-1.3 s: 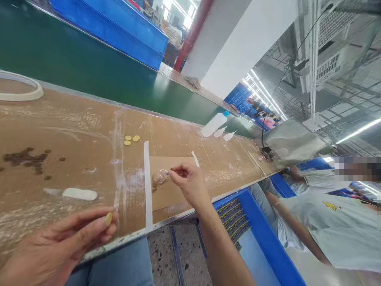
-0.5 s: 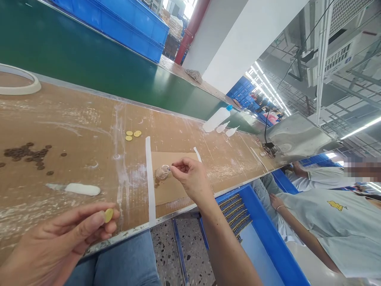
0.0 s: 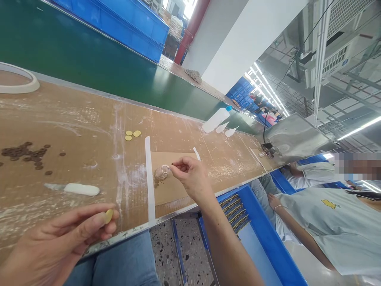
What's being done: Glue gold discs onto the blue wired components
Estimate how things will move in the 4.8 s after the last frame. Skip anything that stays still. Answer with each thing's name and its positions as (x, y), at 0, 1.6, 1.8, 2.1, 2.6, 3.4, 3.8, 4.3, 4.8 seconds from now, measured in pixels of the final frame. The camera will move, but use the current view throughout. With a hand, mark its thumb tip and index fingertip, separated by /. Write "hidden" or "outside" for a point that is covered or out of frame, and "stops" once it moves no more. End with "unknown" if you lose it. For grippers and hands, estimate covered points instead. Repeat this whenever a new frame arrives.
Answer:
gold disc: (109, 215) (90, 216) (88, 219) (87, 220) (87, 220) (87, 223) (88, 225) (91, 223) (96, 226)
blue wired component: (169, 167) (100, 215) (97, 220) (98, 222) (97, 223) (95, 223) (94, 226) (96, 225) (100, 227)
left hand: (107, 221)/(102, 208) (89, 218)/(96, 207) (91, 219)/(99, 208) (90, 216)/(98, 208) (89, 218)/(97, 209) (94, 219)/(97, 213) (94, 223)/(98, 220) (101, 222)/(101, 221) (103, 228)/(100, 226)
right hand: (170, 168)/(171, 169) (98, 216)/(110, 213) (89, 222)/(104, 220) (93, 225)/(102, 223) (92, 229)/(99, 223) (88, 230)/(105, 226) (88, 234)/(105, 229) (88, 230)/(103, 228) (96, 233)/(106, 231)

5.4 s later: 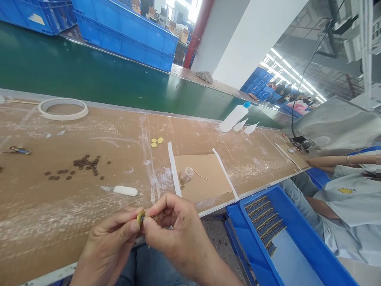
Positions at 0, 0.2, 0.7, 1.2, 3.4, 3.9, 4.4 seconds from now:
gold disc: (141, 218) (138, 218) (134, 215) (133, 221) (227, 162) stops
blue wired component: (143, 218) (141, 218) (141, 214) (127, 228) (230, 160) stops
blue wired component: hidden hidden hidden hidden hidden (66, 182) (155, 208)
left hand: (146, 221)/(141, 218) (148, 218)/(143, 213) (141, 213)/(136, 205) (140, 216)/(137, 230) outside (56, 182)/(54, 174) (150, 206)/(139, 210)
right hand: (141, 224)/(147, 222) (140, 225)/(145, 224) (137, 222)/(141, 215) (141, 229)/(139, 211) (255, 154)/(256, 151) unknown

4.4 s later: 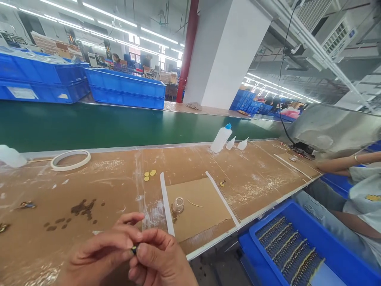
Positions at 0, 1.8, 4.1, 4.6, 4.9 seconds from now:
gold disc: (152, 173) (137, 256) hidden hidden hidden
blue wired component: (135, 249) (145, 252) (184, 200) stops
left hand: (133, 248)/(124, 254) (136, 259)/(134, 252) unknown
right hand: (139, 246)/(139, 238) (146, 249)/(152, 245) (184, 200)/(186, 201) stops

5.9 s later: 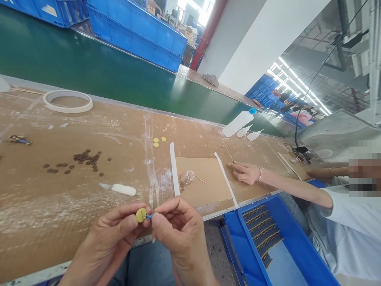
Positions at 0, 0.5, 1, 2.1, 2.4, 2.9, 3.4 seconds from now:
blue wired component: (149, 217) (147, 218) (146, 220) (146, 222) (144, 222) (145, 219) (148, 208)
left hand: (142, 202)/(145, 199) (150, 217)/(147, 212) (149, 215)/(147, 213) (151, 221)/(147, 227) (148, 224)/(145, 219) (146, 219)/(142, 211) (152, 207)/(145, 200)
right hand: (151, 213)/(154, 213) (147, 215)/(151, 217) (143, 218)/(151, 217) (145, 224)/(150, 222) (141, 225)/(149, 222) (140, 224)/(149, 216) (155, 232)/(160, 214)

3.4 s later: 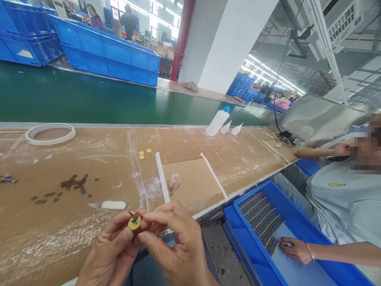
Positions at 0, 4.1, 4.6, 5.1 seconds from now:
blue wired component: hidden (175, 207) (170, 205) (165, 203)
left hand: (135, 215)/(132, 211) (146, 152)/(144, 158) (148, 147)/(147, 150) unknown
right hand: (138, 236)/(138, 217) (180, 210)/(179, 207) unknown

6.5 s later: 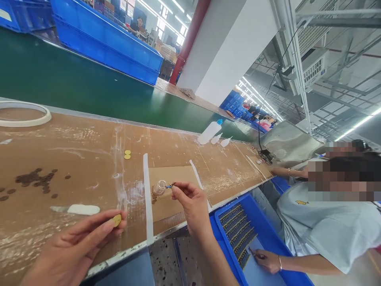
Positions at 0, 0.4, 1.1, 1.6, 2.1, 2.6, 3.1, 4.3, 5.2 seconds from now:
gold disc: (117, 220) (118, 223) (119, 225) (118, 225) (117, 224) (105, 229) (108, 230) (111, 232) (108, 236)
blue wired component: (170, 187) (169, 184) (167, 183) (167, 183) (171, 181) (123, 222) (120, 220) (118, 229) (114, 232)
left hand: (113, 226)/(112, 214) (115, 230)/(113, 217) (112, 233)/(113, 220) (116, 230)/(115, 219) (115, 228)/(113, 219) (104, 206)/(108, 204) (105, 223)/(110, 217) (109, 235)/(110, 225) (109, 236)/(109, 228)
right hand: (172, 186)/(173, 184) (170, 182)/(170, 182) (169, 183)/(169, 183) (168, 183)/(168, 184) (173, 181)/(172, 180) (128, 218)/(130, 217) (123, 218)/(127, 218) (114, 231)/(124, 230) (106, 245)/(121, 233)

